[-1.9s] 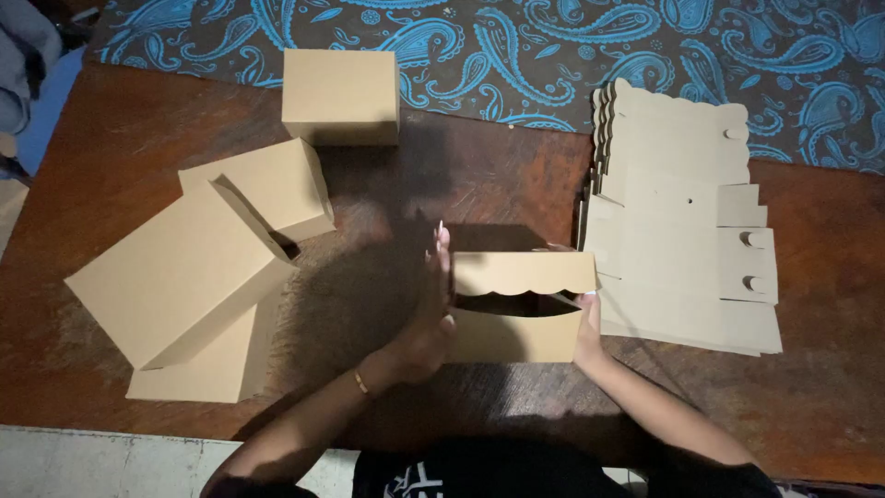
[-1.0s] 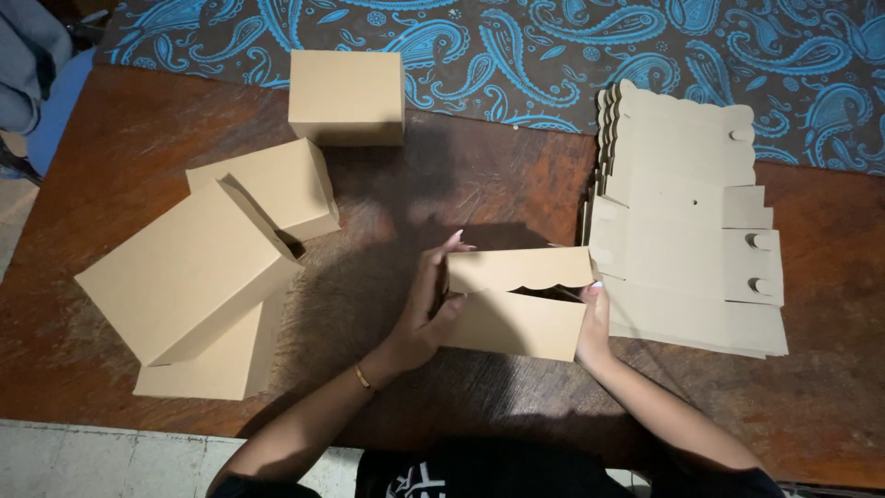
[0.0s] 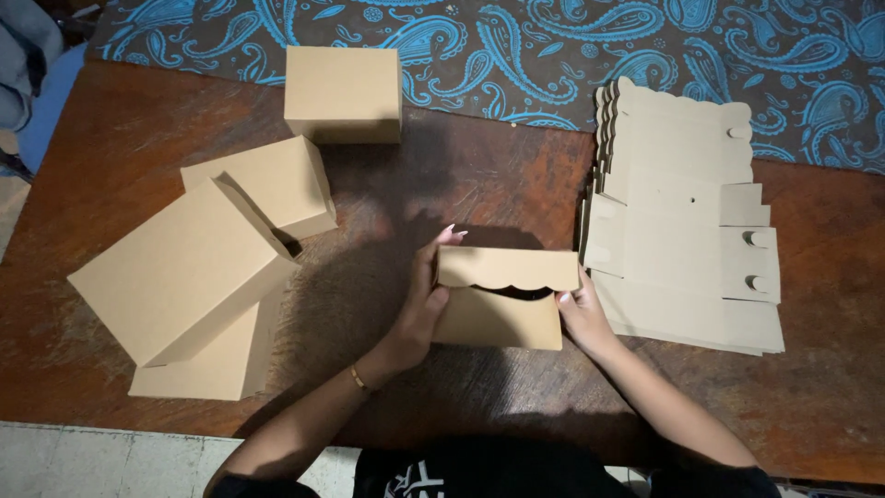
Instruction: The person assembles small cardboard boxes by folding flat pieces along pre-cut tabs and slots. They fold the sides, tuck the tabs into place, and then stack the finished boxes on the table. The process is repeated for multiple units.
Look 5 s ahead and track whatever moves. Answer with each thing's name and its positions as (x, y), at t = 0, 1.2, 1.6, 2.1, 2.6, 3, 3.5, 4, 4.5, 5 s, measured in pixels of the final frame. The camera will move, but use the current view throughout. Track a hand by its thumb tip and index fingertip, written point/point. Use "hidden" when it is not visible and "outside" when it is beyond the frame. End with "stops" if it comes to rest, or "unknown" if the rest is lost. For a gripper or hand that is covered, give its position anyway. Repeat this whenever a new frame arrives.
brown cardboard box with scalloped lid: (503, 296) (494, 293) (490, 287) (489, 279) (487, 279) (487, 284) (455, 253) (444, 234) (459, 234) (421, 217)
left hand: (443, 285)/(448, 230) (458, 289)/(447, 243) (442, 276)/(438, 242) (439, 353)/(423, 222) (444, 320)/(430, 229) (466, 332)/(432, 246) (467, 308)/(428, 247) (427, 282)/(406, 212) (436, 246)/(408, 205) (356, 223)/(385, 208)
right hand: (564, 291)/(556, 249) (549, 294)/(553, 239) (546, 283)/(542, 243) (576, 315)/(545, 233) (515, 328)/(540, 246) (519, 327)/(536, 252) (506, 272)/(506, 211) (480, 269)/(466, 201) (485, 241)/(525, 160) (464, 278)/(475, 198)

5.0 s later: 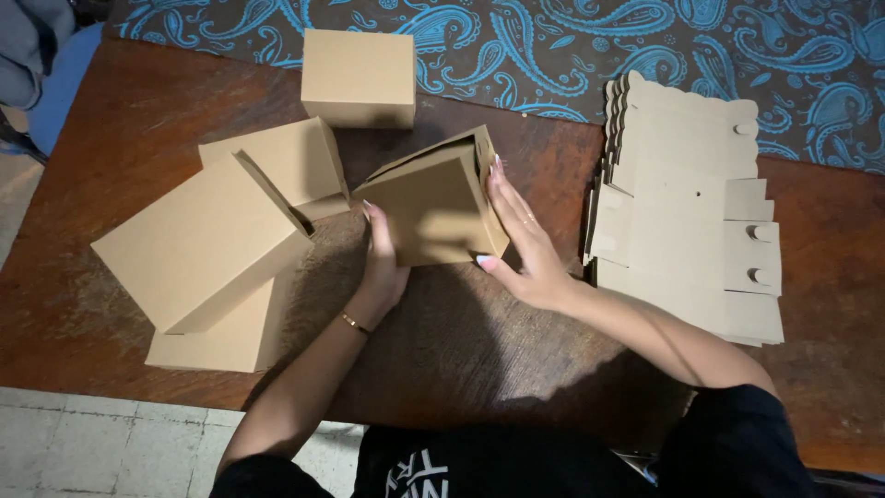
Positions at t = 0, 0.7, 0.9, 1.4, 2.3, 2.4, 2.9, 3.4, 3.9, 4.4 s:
brown cardboard box with scalloped lid: (433, 201) (443, 186) (443, 181) (441, 183) (447, 179) (443, 179) (454, 188) (456, 204) (475, 217) (372, 49)
left hand: (367, 205)/(394, 193) (362, 197)/(406, 213) (364, 219)/(395, 235) (351, 214)/(388, 224) (369, 231)/(368, 209) (358, 226)/(364, 205) (390, 235)/(385, 201) (407, 249)/(362, 167) (457, 274)/(385, 197) (482, 276)/(461, 216)
right hand: (475, 259)/(489, 181) (515, 182)/(516, 125) (536, 169)/(519, 128) (549, 167)/(520, 127) (555, 178)/(525, 134) (563, 174)/(534, 137) (546, 236)/(537, 93) (521, 231)/(542, 122) (540, 238)/(503, 157) (430, 84)/(434, 18)

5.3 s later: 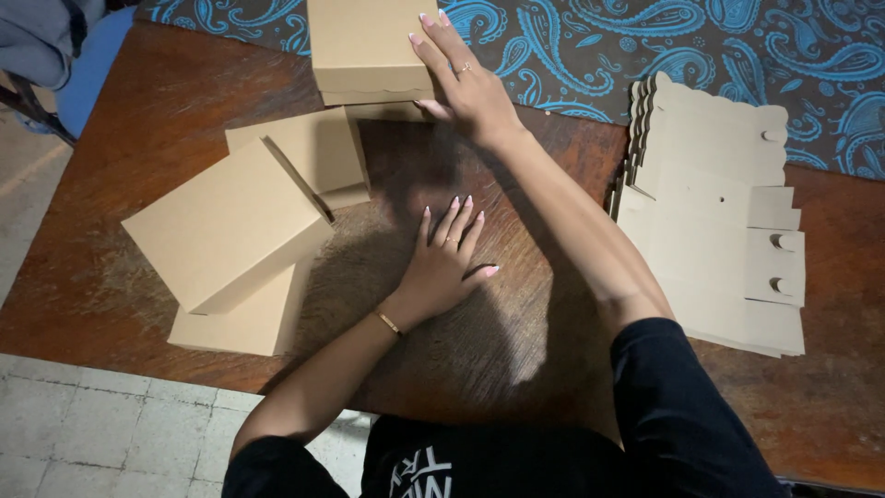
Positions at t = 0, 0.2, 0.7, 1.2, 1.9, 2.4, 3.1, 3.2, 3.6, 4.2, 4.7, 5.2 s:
brown cardboard box with scalloped lid: (373, 41) (350, 61) (343, 77) stops
flat scalloped cardboard box blank: (708, 214) (708, 214) (708, 214) (708, 214) (708, 214) (708, 214) (708, 214) (699, 208) (694, 211) (694, 211) (695, 211) (693, 203)
left hand: (495, 274)/(480, 217) (495, 273)/(480, 217) (496, 273)/(480, 217) (495, 272)/(480, 217) (492, 273)/(478, 218) (495, 275)/(480, 217) (493, 273)/(479, 217) (493, 274)/(480, 217) (494, 271)/(479, 217) (491, 272)/(478, 217) (491, 272)/(479, 218) (544, 228)/(550, 197)
right hand: (421, 99)/(414, 38) (419, 98)/(398, 49) (401, 120)/(393, 69) (393, 134)/(396, 52) (713, 95)/(731, 83) (668, 93)/(702, 83) (686, 88)/(699, 88) (688, 82)/(704, 94) (695, 86)/(715, 63) (704, 87)/(703, 86) (701, 84)/(705, 93) (749, 54)/(751, 82)

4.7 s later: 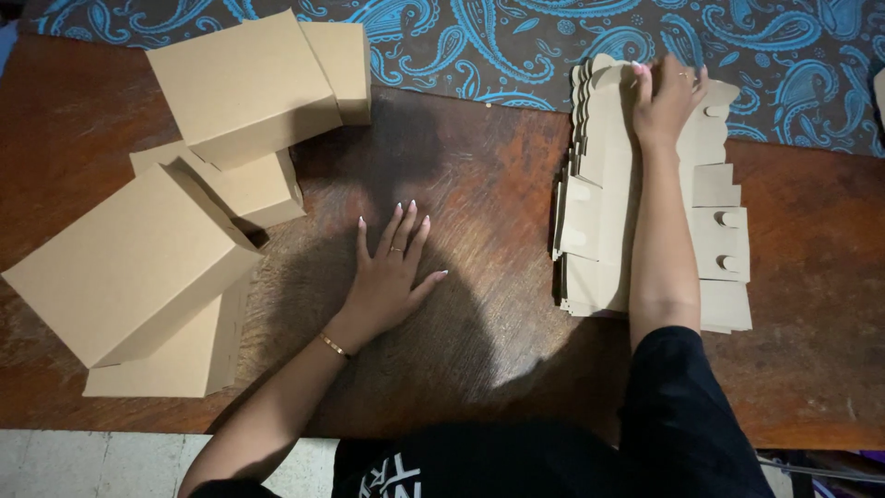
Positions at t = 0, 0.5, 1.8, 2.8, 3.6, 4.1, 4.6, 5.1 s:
flat scalloped cardboard box blank: (646, 192) (643, 185) (651, 204) (673, 202) (692, 227) (604, 205) (488, 218) (466, 235)
left hand: (444, 275)/(427, 220) (491, 227)/(494, 194) (613, 86)/(605, 84) (600, 168)/(588, 112) (587, 184)/(599, 152) (495, 77)/(574, 100) (442, 177)/(440, 150) (484, 334)/(475, 245)
right hand: (641, 64)/(646, 73) (684, 31)/(688, 59) (667, 141)/(668, 133) (746, 126)/(751, 118) (859, 138)/(839, 129) (785, 95)/(690, 82) (495, 67)/(514, 39) (465, 109)/(474, 103)

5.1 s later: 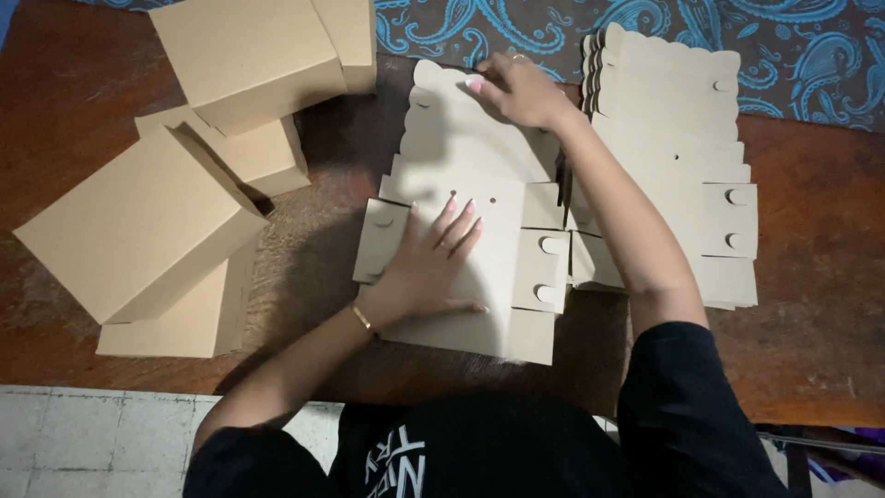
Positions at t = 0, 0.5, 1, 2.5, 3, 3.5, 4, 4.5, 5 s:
flat scalloped cardboard box blank: (470, 213) (455, 206) (470, 200) (475, 196) (476, 198) (469, 209) (473, 213) (469, 198) (473, 203)
stack of flat cardboard box blanks: (664, 170) (664, 173) (676, 184) stops
left hand: (485, 312)/(479, 222) (477, 301)/(465, 217) (494, 294)/(481, 210) (497, 342)/(503, 255) (496, 355)/(507, 269) (497, 321)/(508, 254) (493, 319)/(504, 252) (499, 296)/(492, 231) (501, 281)/(494, 244)
right hand: (471, 83)/(480, 76) (573, 117)/(576, 72) (593, 131)/(591, 90) (458, 145)/(475, 93) (480, 90)/(485, 96) (511, 182)/(512, 177) (479, 231)/(464, 178) (490, 181)/(473, 145) (481, 238)/(472, 224)

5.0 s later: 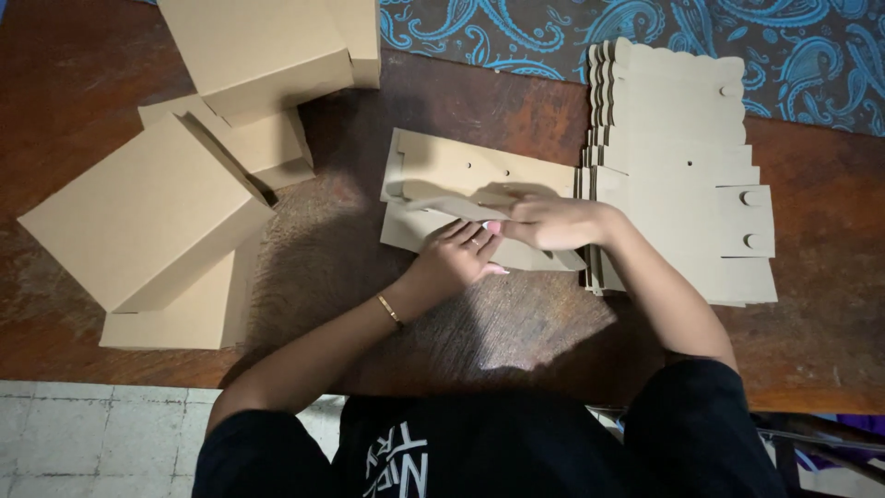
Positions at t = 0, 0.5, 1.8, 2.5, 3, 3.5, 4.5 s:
flat scalloped cardboard box blank: (480, 196) (488, 193) (491, 125) (490, 125) (491, 124) (478, 158) (470, 183)
left hand: (506, 275)/(499, 237) (473, 264)/(475, 226) (491, 189)/(509, 151) (490, 192)/(509, 151) (492, 192)/(507, 148) (514, 248)/(498, 243) (458, 186)/(459, 128)
right hand: (491, 229)/(481, 216) (496, 204)/(494, 216) (536, 42)/(513, 11) (539, 41)/(513, 15) (539, 42)/(514, 16) (532, 18)/outside (535, 116)/(529, 73)

